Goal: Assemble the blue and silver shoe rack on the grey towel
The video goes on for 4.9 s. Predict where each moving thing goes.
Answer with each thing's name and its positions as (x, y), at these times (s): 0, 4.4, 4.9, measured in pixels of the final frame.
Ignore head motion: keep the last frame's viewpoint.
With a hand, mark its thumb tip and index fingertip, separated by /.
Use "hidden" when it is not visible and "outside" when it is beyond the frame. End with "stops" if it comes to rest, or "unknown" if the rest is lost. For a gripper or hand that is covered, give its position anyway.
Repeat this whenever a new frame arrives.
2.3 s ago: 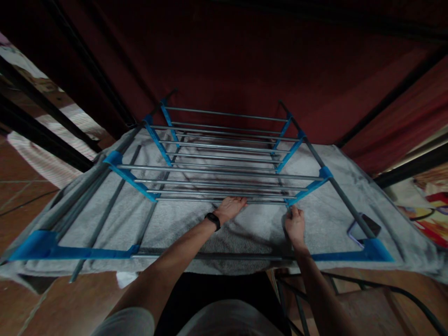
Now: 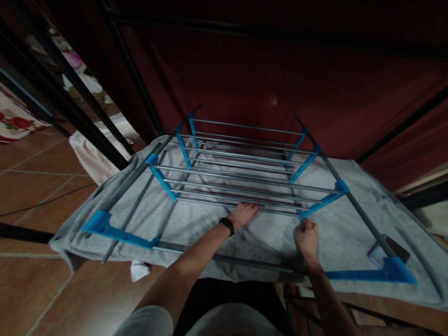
blue and silver shoe rack: (239, 181) (247, 186) (247, 186)
silver metal rod: (139, 199) (233, 257) (234, 255)
left hand: (258, 213)/(257, 212) (207, 268)/(210, 255) (202, 262)/(213, 251)

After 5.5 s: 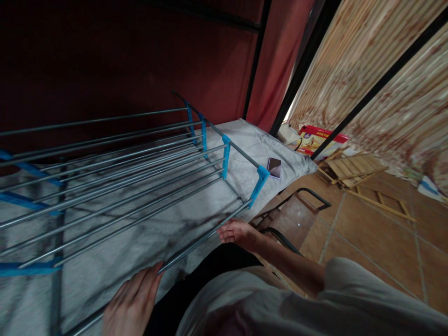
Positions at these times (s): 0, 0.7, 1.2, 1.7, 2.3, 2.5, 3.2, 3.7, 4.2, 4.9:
blue and silver shoe rack: (150, 189) (151, 186) (151, 186) (152, 200) stops
silver metal rod: (183, 254) (188, 250) (189, 248) (178, 258) (177, 266) (180, 261) (182, 259) (182, 258) stops
left hand: (154, 287)/(162, 268) (174, 270)/(176, 256) (176, 268)/(178, 256) (172, 274)/(183, 253) (176, 267)/(185, 256) (178, 269)/(185, 251) outside outside outside outside
right hand: (227, 228)/(223, 227) (252, 208)/(248, 197) (252, 209)/(248, 196) (254, 222)/(255, 217) (84, 327)/outside outside outside outside outside outside

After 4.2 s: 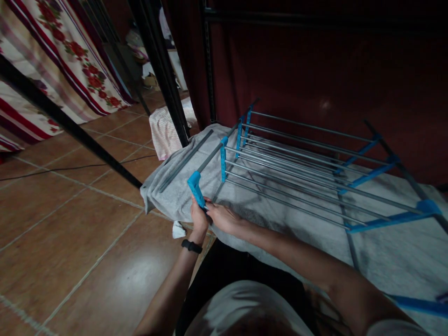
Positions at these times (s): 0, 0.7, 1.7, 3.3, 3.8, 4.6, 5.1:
silver metal rod: (281, 245) (281, 245) (282, 247) (268, 236) (270, 236) (283, 245) (286, 247)
right hand: (207, 213)/(203, 207) (208, 213)/(207, 210) (213, 215)/(215, 215) (216, 212)/(216, 218) (218, 215)/(219, 218) stops

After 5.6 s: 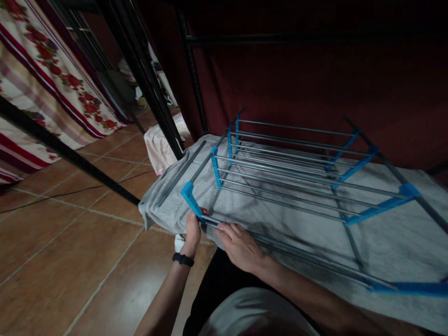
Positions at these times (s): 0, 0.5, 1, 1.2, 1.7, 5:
silver metal rod: (283, 246) (283, 246) (283, 246) (283, 246) (283, 246) (275, 241)
left hand: (197, 211)/(204, 215) (172, 200)/(171, 196) (173, 200)/(170, 197) (174, 200)/(171, 197) (176, 201)/(174, 198) (198, 200)/(205, 213)
right hand: (223, 241)/(214, 234) (260, 271)/(245, 266) (259, 272)/(245, 265) (261, 272)/(247, 267) (262, 272)/(247, 265) (274, 244)/(274, 243)

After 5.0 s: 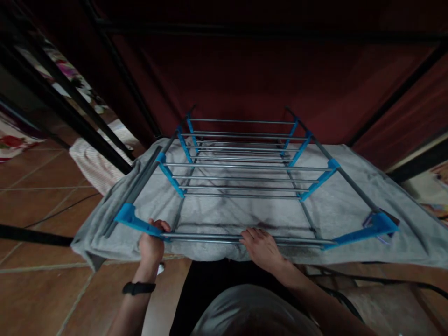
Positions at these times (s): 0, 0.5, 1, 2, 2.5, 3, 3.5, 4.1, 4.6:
silver metal rod: (244, 238) (250, 241) stops
silver metal rod: (138, 189) (138, 189) (131, 190) (138, 188) (142, 187) (57, 154) (120, 177) (243, 229) (253, 228)
left hand: (152, 220)/(165, 231) (154, 220)/(164, 229) (136, 222)/(132, 218) unknown
right hand: (243, 241)/(243, 240) (244, 241)/(242, 239) (244, 243)/(242, 238) (243, 241)/(240, 239) (243, 241)/(240, 238) (243, 241)/(240, 238) (242, 240)/(237, 233) (258, 228)/(254, 219) (282, 217)/(278, 217)

